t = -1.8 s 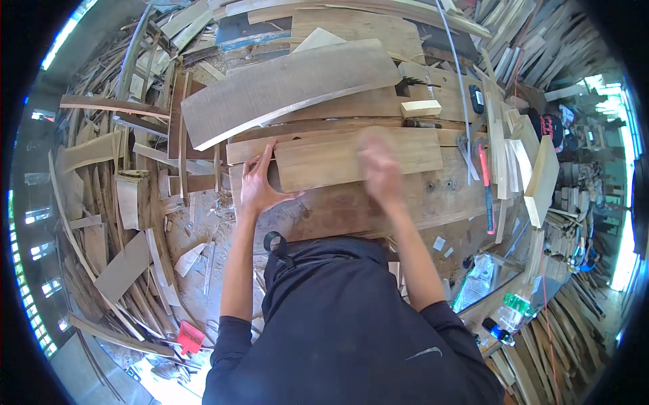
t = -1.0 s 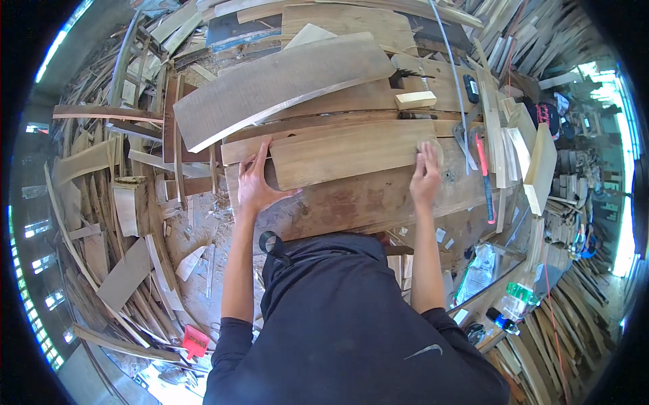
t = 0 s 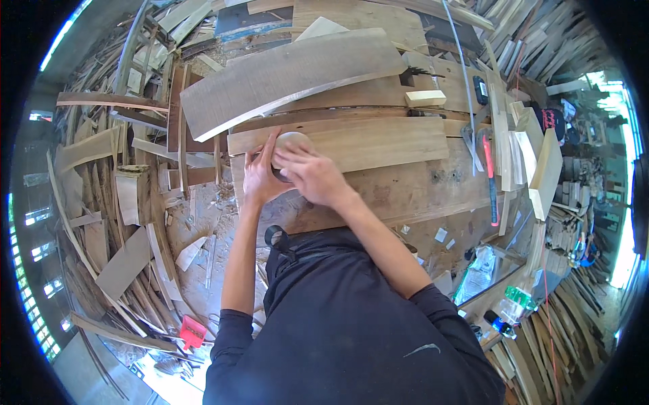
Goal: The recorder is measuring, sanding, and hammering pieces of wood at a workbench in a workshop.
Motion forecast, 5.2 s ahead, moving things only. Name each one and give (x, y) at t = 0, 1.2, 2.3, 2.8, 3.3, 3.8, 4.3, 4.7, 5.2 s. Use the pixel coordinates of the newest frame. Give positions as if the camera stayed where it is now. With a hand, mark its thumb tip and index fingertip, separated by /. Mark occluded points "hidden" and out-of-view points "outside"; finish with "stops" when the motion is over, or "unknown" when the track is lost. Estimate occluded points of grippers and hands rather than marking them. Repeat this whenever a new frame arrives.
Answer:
round sandpaper disc: (293, 148) (425, 121) (384, 153) (330, 160) (373, 134) (433, 147) (336, 139) (311, 133) (396, 120)
right hand: (295, 163)/(290, 157) (405, 122)/(405, 115) (385, 164)/(381, 148) (341, 177)/(337, 160) (363, 153)/(363, 142) (417, 154)/(417, 141) (338, 159)/(332, 151) (317, 152)/(314, 151) (382, 135)/(379, 129)

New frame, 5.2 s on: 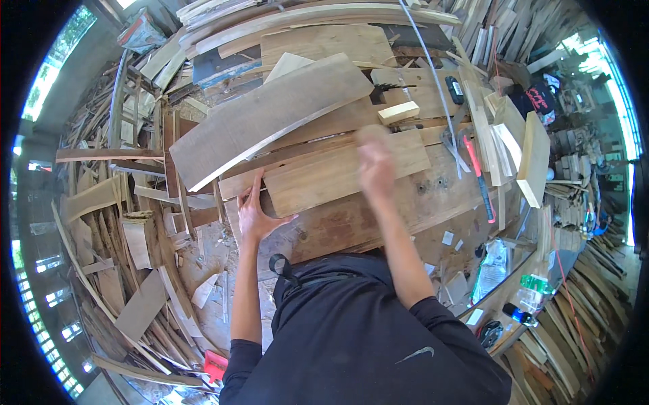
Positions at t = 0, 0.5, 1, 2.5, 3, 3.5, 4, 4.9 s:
round sandpaper disc: (372, 140) (418, 162) (437, 175) stops
red-handled claw hammer: (479, 171) (479, 171) (479, 171) (482, 163) (452, 201) (456, 200) (450, 203) (396, 212)
left hand: (293, 219)/(260, 170) (292, 218)/(259, 169) (269, 192)/(250, 168) (325, 192)/(313, 167) stops
right hand: (361, 157)/(358, 151) (410, 172)/(411, 160) (415, 155)/(426, 145) (480, 163)/(483, 162) (445, 199)/(455, 179) (445, 204)/(461, 182) (437, 207)/(451, 184) (393, 214)/(401, 186)

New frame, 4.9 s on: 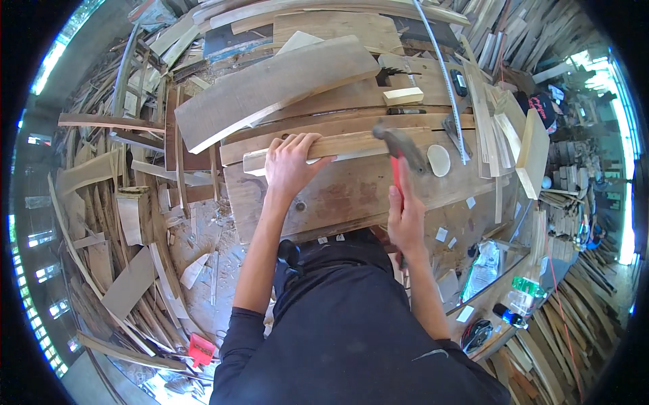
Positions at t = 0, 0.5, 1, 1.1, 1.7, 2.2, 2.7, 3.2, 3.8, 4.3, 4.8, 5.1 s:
red-handled claw hammer: (399, 182) (382, 182) (350, 176) (364, 173) (297, 189) (283, 189) (290, 181) (315, 175) (337, 172) (346, 174) (362, 177) (370, 169)
left hand: (331, 159)/(317, 137) (289, 165)/(274, 147) (292, 172)/(264, 145) (293, 169)/(269, 149) (292, 164)/(270, 152) (293, 164)/(270, 148) (295, 163)/(272, 146) (296, 165)/(273, 150) stops
right hand: (394, 188)/(405, 160) (384, 187)/(388, 157) (355, 185)/(352, 155) (357, 187)/(357, 156) (307, 197)/(300, 184) (299, 195)/(285, 171) (302, 189)/(294, 174) (322, 188)/(318, 160) (339, 180)/(344, 137) (351, 187)/(348, 153) (375, 190)/(384, 153) (373, 184)/(375, 150)

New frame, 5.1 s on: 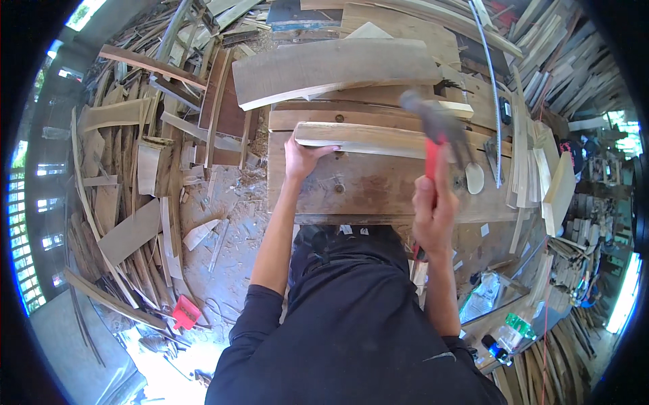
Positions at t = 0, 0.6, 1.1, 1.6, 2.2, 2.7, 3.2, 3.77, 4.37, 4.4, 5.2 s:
light curved wooden board: (383, 141) (384, 142) (386, 142) (386, 143) (388, 142) (403, 145) (373, 138) (376, 122) stops
red-handled claw hammer: (434, 163) (470, 177) (490, 176) (503, 181) (487, 188) (437, 185) (286, 170) (275, 144) (283, 135) (280, 129) (293, 138)
left hand: (338, 148)/(320, 130) (332, 148)/(317, 133) (334, 148)/(317, 133) (331, 149)/(317, 134) (333, 147)/(316, 133) (377, 206)/(355, 162) (284, 206)/(274, 207) (271, 179)/(262, 182) (276, 172)/(268, 172) (273, 172)/(267, 172) (282, 176)/(274, 174)
right hand: (423, 181)/(433, 149) (448, 189)/(479, 159) (467, 186)/(491, 156) (484, 189)/(509, 163) (482, 189)/(498, 169) (450, 183)/(441, 168) (416, 147)/(432, 122) (424, 150)/(445, 131) (429, 155)/(451, 144) stops

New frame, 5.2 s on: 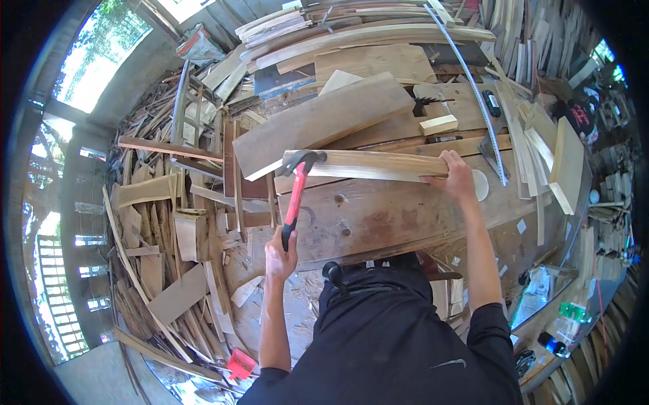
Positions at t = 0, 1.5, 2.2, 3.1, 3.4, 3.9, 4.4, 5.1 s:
red-handled claw hammer: (296, 197) (306, 195) (314, 175) (354, 185) (336, 160) (355, 131) (389, 147) (376, 172)
left hand: (294, 231)/(288, 231) (303, 231)/(298, 233) (314, 212)/(306, 208) (337, 216)/(330, 210) (336, 196)/(329, 189) (352, 173)/(346, 167) (371, 181)/(369, 169) (364, 202)/(362, 189)

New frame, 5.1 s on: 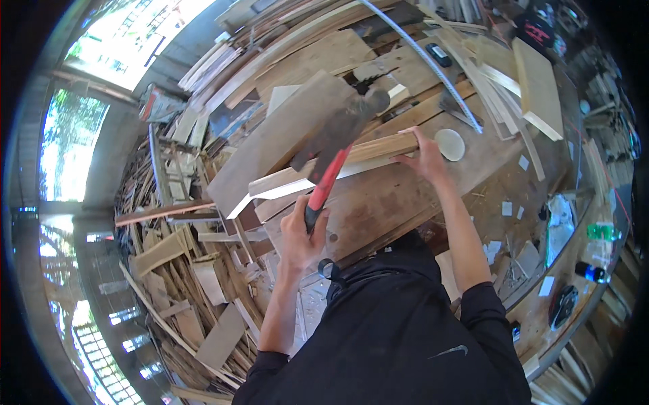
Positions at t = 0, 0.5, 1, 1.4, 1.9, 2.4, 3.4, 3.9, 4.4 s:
red-handled claw hammer: (328, 177) (193, 226) (219, 234) (240, 232) (254, 225) (266, 216) (344, 188) (378, 177) (485, 186)
left hand: (327, 210)/(320, 199) (233, 246)/(236, 250) (247, 258)/(245, 259) (259, 256)/(257, 261) (268, 253)/(265, 256) (286, 245)/(280, 249) (340, 221)/(332, 217) (377, 212)/(367, 210) (389, 226)/(386, 207)
right hand: (393, 158)/(402, 133) (394, 157)/(404, 133) (394, 156)/(404, 132) (394, 155)/(405, 131) (394, 155)/(405, 131) (392, 156)/(404, 132) (391, 154)/(403, 130) (403, 180)/(422, 148) (476, 184)/(481, 175)

